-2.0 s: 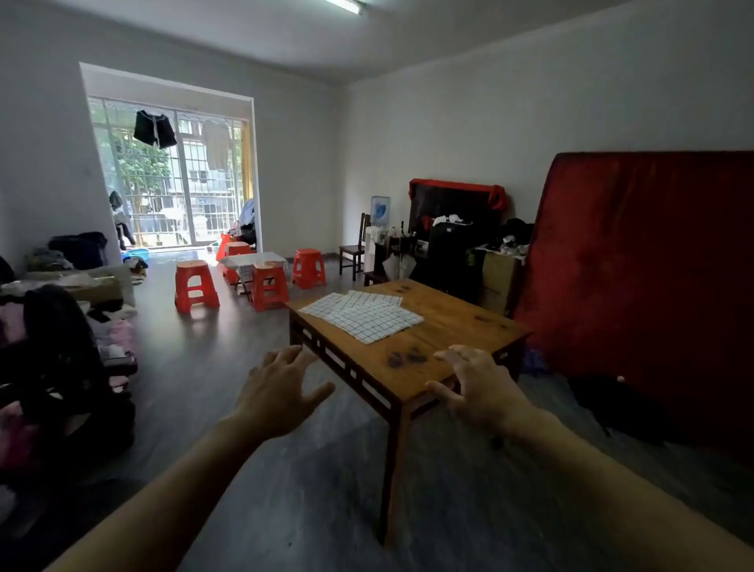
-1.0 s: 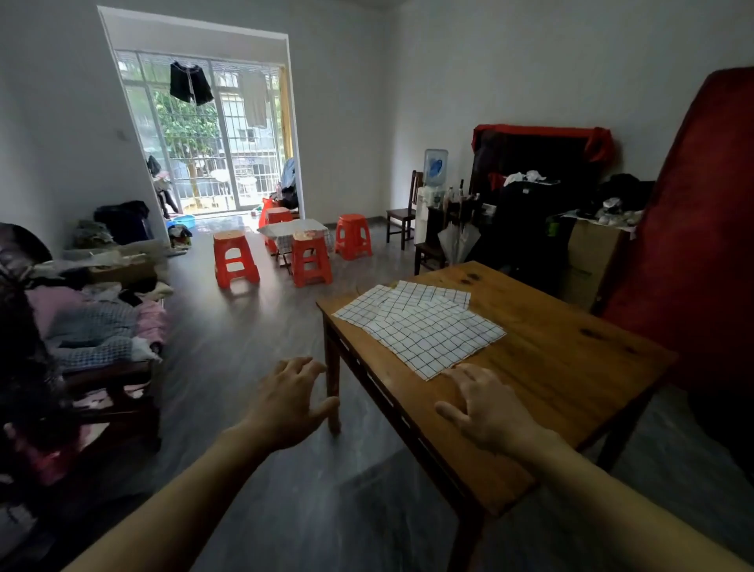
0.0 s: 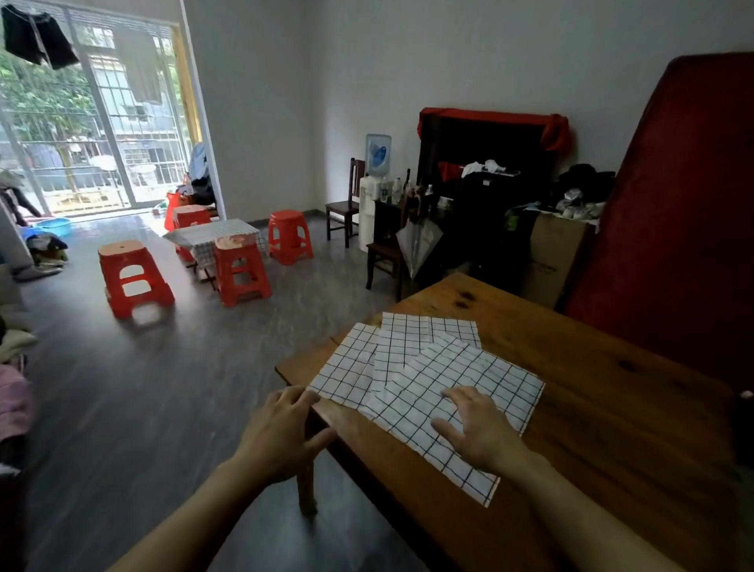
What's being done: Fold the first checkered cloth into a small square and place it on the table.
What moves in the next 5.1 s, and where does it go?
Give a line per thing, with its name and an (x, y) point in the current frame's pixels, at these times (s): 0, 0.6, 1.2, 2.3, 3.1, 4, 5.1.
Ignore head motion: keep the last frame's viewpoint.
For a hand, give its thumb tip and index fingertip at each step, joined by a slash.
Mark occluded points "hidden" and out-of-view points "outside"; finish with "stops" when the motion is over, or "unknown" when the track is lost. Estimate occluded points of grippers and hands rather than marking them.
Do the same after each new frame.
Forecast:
white checkered cloth: (455, 405) (455, 405) (455, 405) (459, 407) (452, 381) (428, 394) (427, 414)
left hand: (338, 428)/(323, 388) (381, 364)/(376, 351) (389, 388)/(398, 378) (388, 406)/(396, 404) (390, 368)/(394, 363) (366, 351)/(368, 353) (400, 334)/(403, 334)
right hand: (431, 416)/(442, 385) (443, 360)/(454, 348) (435, 411)/(454, 404) (426, 449)/(437, 439) (453, 408)/(451, 407) (461, 427)/(455, 421) (483, 386)/(480, 381)

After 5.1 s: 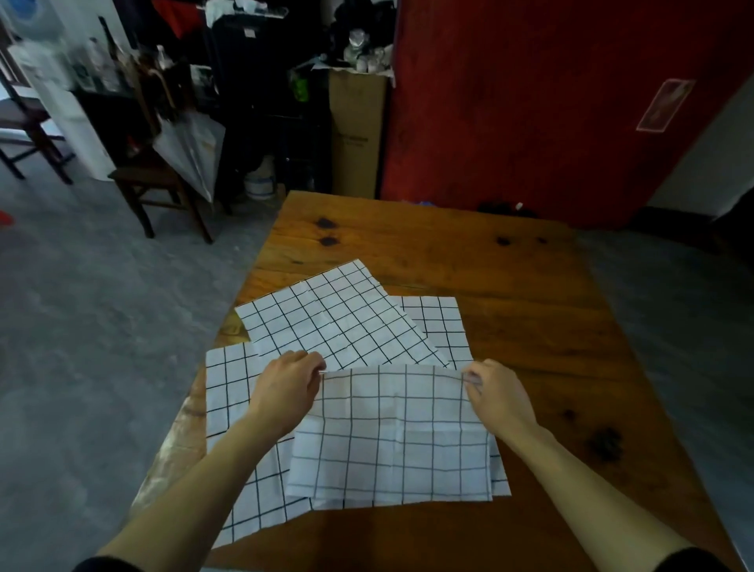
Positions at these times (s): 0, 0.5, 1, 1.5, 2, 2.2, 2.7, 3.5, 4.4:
white checkered cloth: (395, 434) (391, 429) (391, 433) (390, 428) (384, 434) (384, 433) (390, 433) (397, 433) (446, 383)
left hand: (318, 373)/(322, 368) (356, 387)/(357, 366) (343, 446)/(343, 396) (366, 460)/(379, 427) (350, 457)/(362, 426) (384, 470)/(395, 446) (430, 495)/(433, 468) (440, 473)/(439, 457) (421, 372)/(416, 376)
right hand: (466, 382)/(460, 378) (414, 405)/(411, 378) (419, 448)/(422, 401) (403, 465)/(399, 419) (454, 473)/(457, 430) (452, 505)/(449, 456) (468, 501)/(457, 471) (473, 485)/(461, 456) (485, 384)/(499, 331)

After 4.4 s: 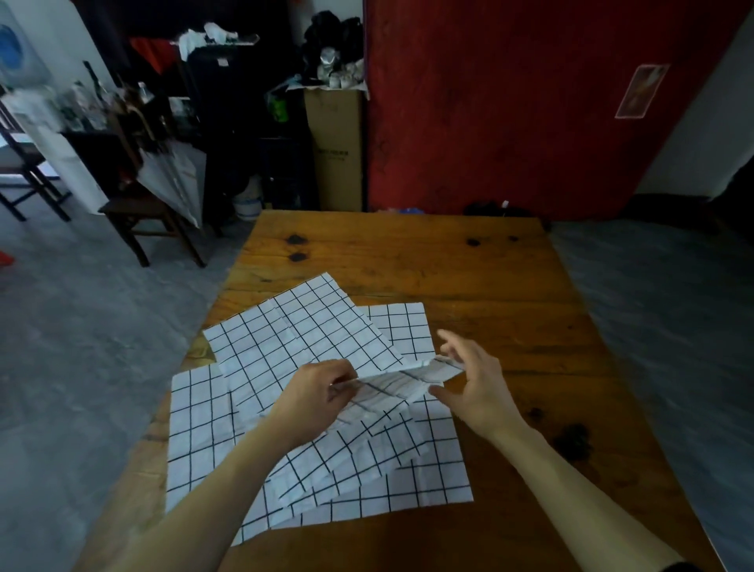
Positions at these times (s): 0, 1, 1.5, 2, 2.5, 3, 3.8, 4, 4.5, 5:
white checkered cloth: (386, 392) (364, 373) (363, 375) (377, 428) (374, 455) (372, 456) (374, 453) (376, 453) (378, 458) (358, 377)
left hand: (357, 382)/(352, 387) (315, 385)/(298, 334) (310, 361)/(310, 362) (311, 373)/(308, 378) (314, 425)/(307, 399) (354, 473)/(361, 402) (356, 451)/(366, 418) (337, 435)/(342, 405) (336, 424)/(343, 405) (331, 378)/(325, 365)
right hand: (427, 390)/(439, 334) (403, 338)/(426, 313) (415, 364)/(419, 358) (427, 368)/(430, 372) (413, 429)/(419, 398) (364, 450)/(366, 402) (375, 448)/(381, 403) (406, 431)/(412, 395) (368, 413)/(366, 383) (372, 347)/(372, 353)

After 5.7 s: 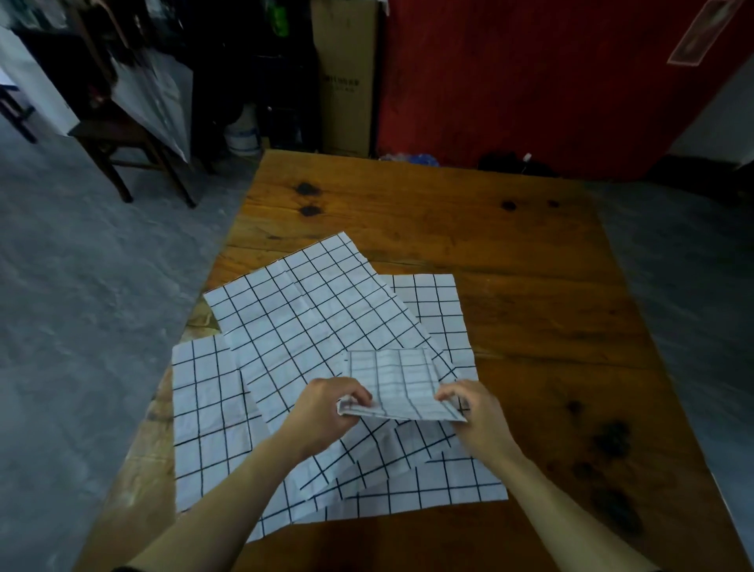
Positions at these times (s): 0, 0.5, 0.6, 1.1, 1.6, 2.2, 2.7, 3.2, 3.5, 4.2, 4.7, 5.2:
white checkered cloth: (396, 387) (384, 393) (381, 390) (385, 386) (376, 389) (369, 387) (373, 380) (372, 364) (376, 381) (279, 475) outside outside
left hand: (363, 414)/(371, 407) (350, 383)/(344, 370) (346, 379)/(335, 354) (386, 410)/(386, 366) (344, 416)/(338, 376) (353, 429)/(358, 389) (345, 403)/(347, 394) (337, 344)/(337, 340) (334, 365)/(332, 359) (211, 481)/(205, 486) outside outside
right hand: (444, 421)/(434, 402) (432, 391)/(436, 390) (431, 388)/(438, 376) (389, 400)/(397, 358) (410, 403)/(414, 365) (394, 417)/(391, 382) (391, 410)/(388, 380) (401, 361)/(402, 362) (407, 376)/(408, 376) (330, 444)/(332, 450) outside outside

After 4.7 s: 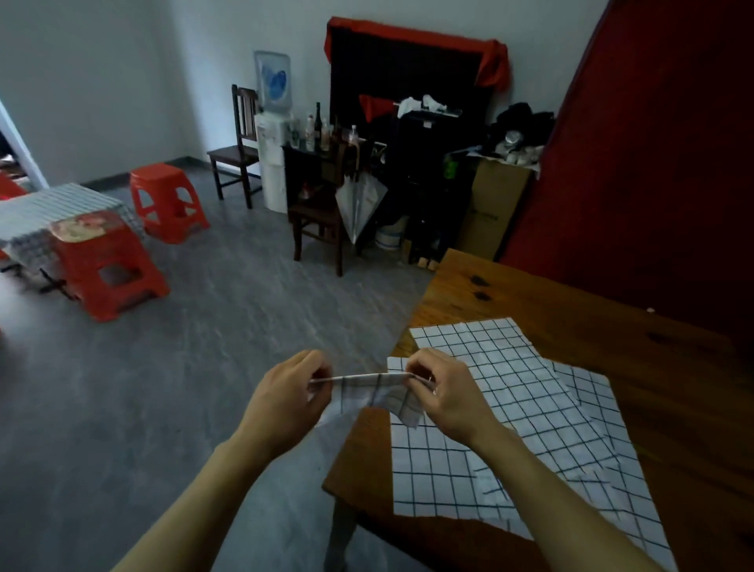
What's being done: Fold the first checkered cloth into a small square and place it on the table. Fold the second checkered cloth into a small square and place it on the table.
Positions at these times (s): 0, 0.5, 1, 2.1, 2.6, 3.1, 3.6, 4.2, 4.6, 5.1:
white checkered cloth: (371, 395) (291, 325) (324, 238) (432, 217) (463, 235) (470, 254) (475, 269) stops
left hand: (328, 384)/(327, 386) (250, 309)/(248, 305) (300, 220)/(298, 212) (429, 201)/(427, 197) (470, 219)/(475, 212) (483, 242)/(497, 241) (496, 256)/(503, 259) (505, 240)/(510, 241) (480, 233)/(487, 236) (384, 221)/(398, 228)
right hand: (405, 378)/(406, 378) (311, 306)/(312, 308) (344, 229)/(343, 230) (449, 224)/(449, 224) (478, 246)/(479, 246) (478, 261)/(481, 259) (485, 280)/(496, 282) (481, 259)/(491, 264) (452, 233)/(458, 239) (349, 219)/(345, 223)

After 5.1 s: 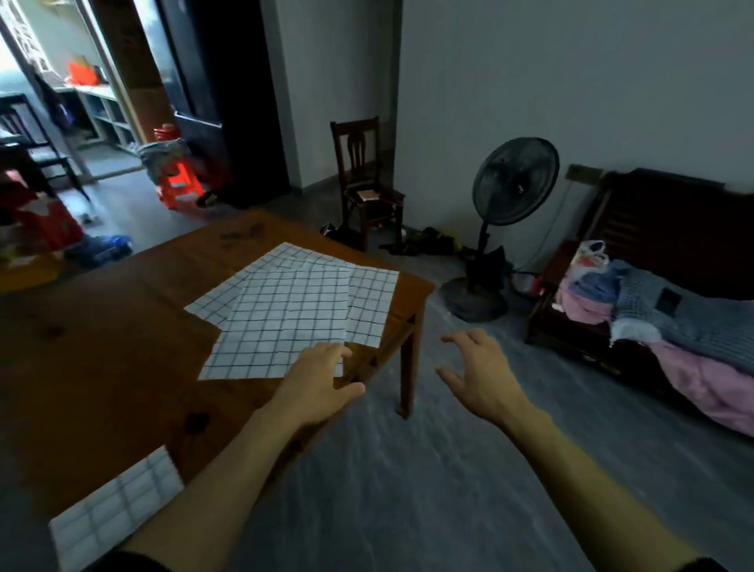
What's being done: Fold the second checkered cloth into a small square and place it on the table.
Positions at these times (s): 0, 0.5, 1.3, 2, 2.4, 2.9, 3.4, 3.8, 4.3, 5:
left hand: (368, 381)/(354, 346) (524, 326)/(507, 299) (529, 232)/(520, 222) (487, 195)/(476, 192) (438, 183)/(427, 180) (394, 170)/(385, 167) (362, 180)/(352, 181) (333, 211)/(325, 215) (319, 226)/(315, 232) (325, 240)/(325, 247)
right hand: (437, 365)/(445, 339) (592, 322)/(597, 304) (580, 222)/(584, 212) (509, 182)/(506, 176) (449, 167)/(443, 161) (395, 170)/(385, 166) (361, 175)/(348, 172) (327, 192)/(313, 191) (298, 212)/(285, 217) (292, 232)/(283, 239)

